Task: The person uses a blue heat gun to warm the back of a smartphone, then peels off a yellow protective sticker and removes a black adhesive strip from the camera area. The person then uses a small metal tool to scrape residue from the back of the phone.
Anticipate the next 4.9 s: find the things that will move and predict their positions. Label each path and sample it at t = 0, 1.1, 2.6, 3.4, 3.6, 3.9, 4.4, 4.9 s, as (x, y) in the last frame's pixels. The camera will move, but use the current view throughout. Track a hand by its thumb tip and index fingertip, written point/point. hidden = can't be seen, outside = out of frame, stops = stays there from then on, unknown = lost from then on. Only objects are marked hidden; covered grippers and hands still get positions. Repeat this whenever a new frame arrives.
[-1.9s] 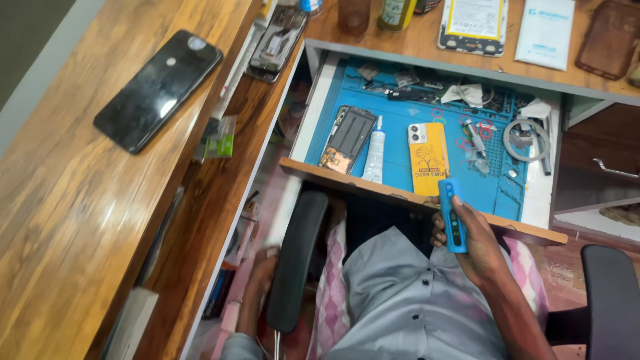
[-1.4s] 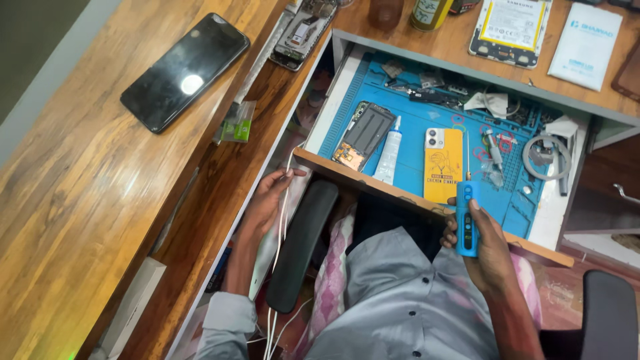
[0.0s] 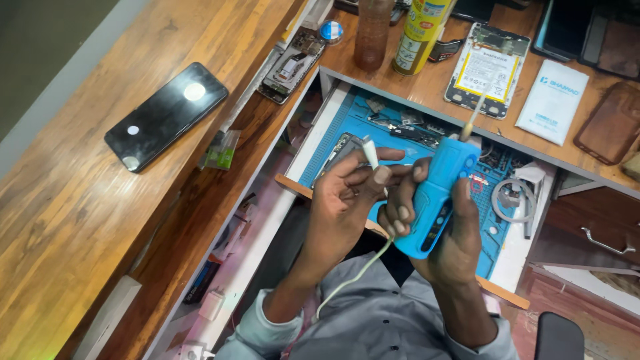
blue handheld tool with metal tip: (438, 195) (548, 142) (515, 165) (515, 166) (513, 165) (511, 166) (508, 167) (505, 167)
white charging cable: (362, 272) (469, 197) (389, 288) stops
left hand: (382, 174)/(396, 156) (466, 211)/(458, 188) (466, 246)/(452, 169) (464, 249)/(452, 167) (465, 249)/(451, 168) stops
right hand: (472, 183)/(417, 188) (591, 155)/(526, 123) (571, 157)/(491, 147) (570, 160)/(489, 144) (569, 161)/(487, 143) (567, 160)/(486, 143) (563, 160)/(483, 144) (559, 159)/(481, 144)

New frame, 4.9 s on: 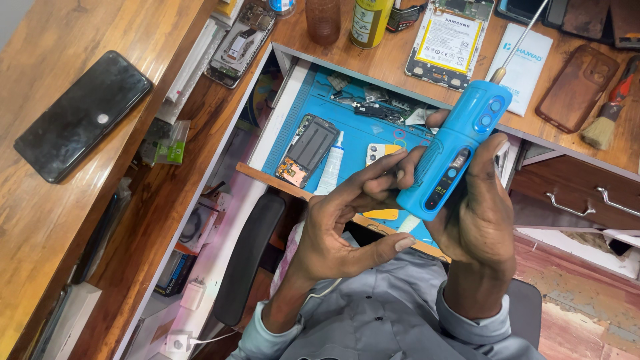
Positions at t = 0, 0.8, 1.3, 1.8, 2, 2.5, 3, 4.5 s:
blue handheld tool with metal tip: (454, 151) (453, 151) (453, 152) (476, 146) (475, 145) (465, 154) (472, 160) (461, 159)
white charging cable: (328, 289) (328, 289) (328, 290) (367, 230) (401, 204) (402, 216) (392, 209) (398, 214)
left hand: (407, 244)/(393, 155) (406, 240)/(393, 157) (407, 238)/(388, 158) (399, 218)/(382, 193) (400, 220)/(392, 213) (408, 227)/(390, 221) (385, 219)/(378, 205) (396, 224)/(401, 202)
right hand: (508, 140)/(431, 125) (505, 144)/(430, 126) (503, 142)/(432, 121) (516, 150)/(459, 125) (513, 152)/(455, 125) (501, 164)/(444, 134) (493, 175)/(449, 139) (491, 166)/(443, 140)

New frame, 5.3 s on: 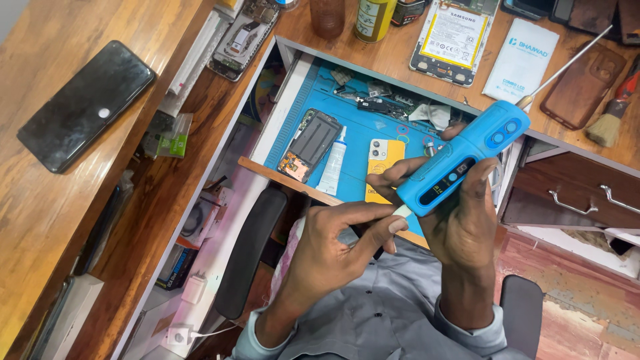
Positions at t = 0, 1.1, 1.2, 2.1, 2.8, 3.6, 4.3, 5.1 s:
blue handheld tool with metal tip: (463, 158) (460, 157) (463, 157) (458, 156) (432, 153) (411, 170) (434, 156) (227, 70)
white charging cable: (401, 212) (393, 207) (396, 207) (398, 211) (386, 212) (338, 286) (324, 278) (157, 295)
left hand: (400, 223)/(401, 211) (392, 218)/(395, 207) (398, 219)/(399, 206) (399, 222)/(398, 206) (385, 226)/(340, 150) (390, 255)/(382, 142) (391, 214)/(372, 146) (17, 176)/(19, 159)
right hand: (494, 164)/(445, 136) (488, 164)/(445, 131) (488, 166)/(448, 130) (485, 168)/(436, 142) (465, 152)/(413, 132) (438, 160)/(381, 152) (453, 160)/(420, 131) (204, 84)/(204, 47)

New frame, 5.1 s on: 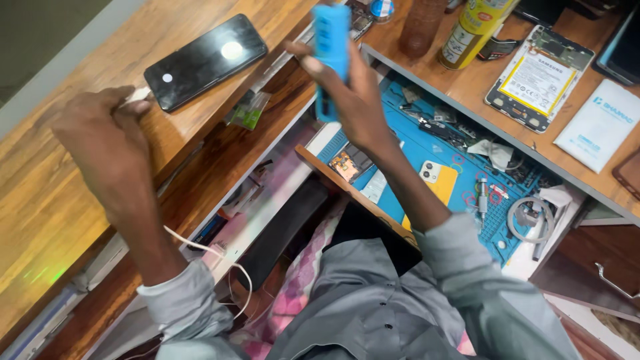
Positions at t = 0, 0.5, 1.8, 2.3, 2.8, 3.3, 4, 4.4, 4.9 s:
blue handheld tool with metal tip: (331, 60) (252, 21) (366, 167) (338, 146) (243, 156) (211, 166) (219, 161) stops
white charging cable: (205, 248) (190, 245) (165, 225) stops
left hand: (123, 113)/(128, 98) (127, 112)/(135, 104) (382, 179)/(358, 136) (337, 151)/(328, 121) (256, 163)/(234, 137) (226, 169)/(206, 156) (228, 163)/(212, 145) (229, 163)/(213, 144) (237, 170)/(213, 148)
right hand: (313, 67)/(313, 37) (236, 23)/(259, 33) (372, 181)/(373, 159) (444, 204)/(452, 192) (426, 206)/(449, 192) (411, 209)/(450, 190) (409, 209)/(449, 189) (400, 213)/(453, 190) (399, 213)/(446, 196)

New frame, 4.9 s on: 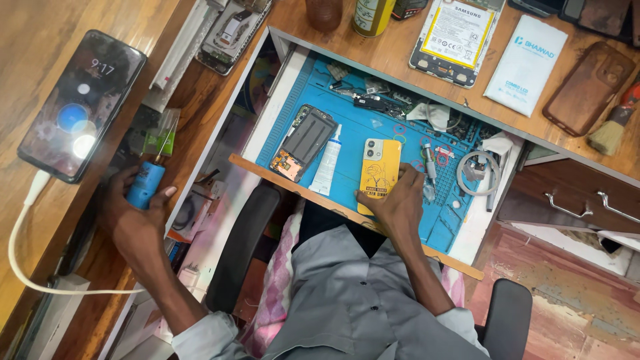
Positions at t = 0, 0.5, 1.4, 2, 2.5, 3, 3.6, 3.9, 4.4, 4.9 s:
smartphone with yellow back sticker: (379, 177) (394, 167) (390, 176) (377, 171) (390, 176) (366, 184) (368, 182) (362, 188) (358, 193) (356, 188)
left hand: (174, 189)/(137, 172) (195, 169)/(164, 151) (385, 155)/(382, 122) (358, 156)/(362, 117) (395, 175)/(376, 122) (377, 206)/(369, 141) (369, 217)/(354, 150) (357, 215)/(350, 139) (297, 164)/(349, 140) (298, 161)/(347, 138)
right hand: (358, 195)/(403, 168) (372, 187)/(408, 160) (386, 206)/(402, 166) (368, 229)/(394, 163) (380, 220)/(390, 167) (377, 223)/(376, 181) (378, 224)/(387, 175) (383, 220)/(391, 192) (382, 205)/(385, 196) (386, 207)/(385, 191)

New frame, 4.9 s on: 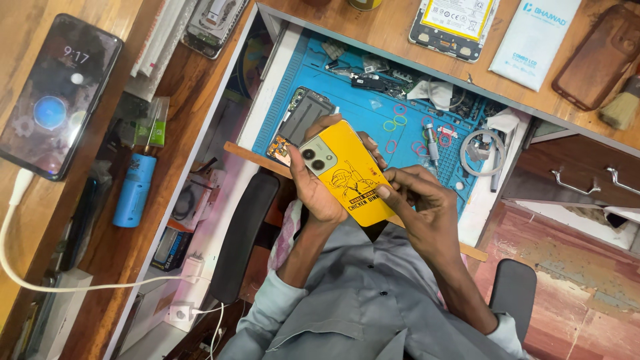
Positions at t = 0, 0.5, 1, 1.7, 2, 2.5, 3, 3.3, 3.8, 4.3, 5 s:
smartphone with yellow back sticker: (348, 174) (362, 183) (355, 186) (359, 181) (365, 184) (368, 174) (370, 175) (368, 173) (371, 174) (374, 170) (379, 171)
left hand: (285, 148)/(337, 121) (302, 164)/(370, 139) (293, 168)/(362, 155) (304, 172)/(372, 149) (314, 179)/(382, 151) (332, 170)/(382, 141) (340, 175)/(386, 141) (338, 174)/(384, 133) (334, 165)/(385, 140) (352, 176)/(391, 136) (355, 177)/(400, 141)
right hand: (380, 192)/(379, 175) (375, 185)/(389, 166) (375, 190)/(382, 169) (379, 188)/(385, 158) (379, 185)/(389, 171) (385, 166)/(389, 156) (388, 163)/(387, 153) (383, 168)/(385, 149) (388, 165)/(390, 151) (396, 163)/(398, 148) (398, 166)/(403, 153)

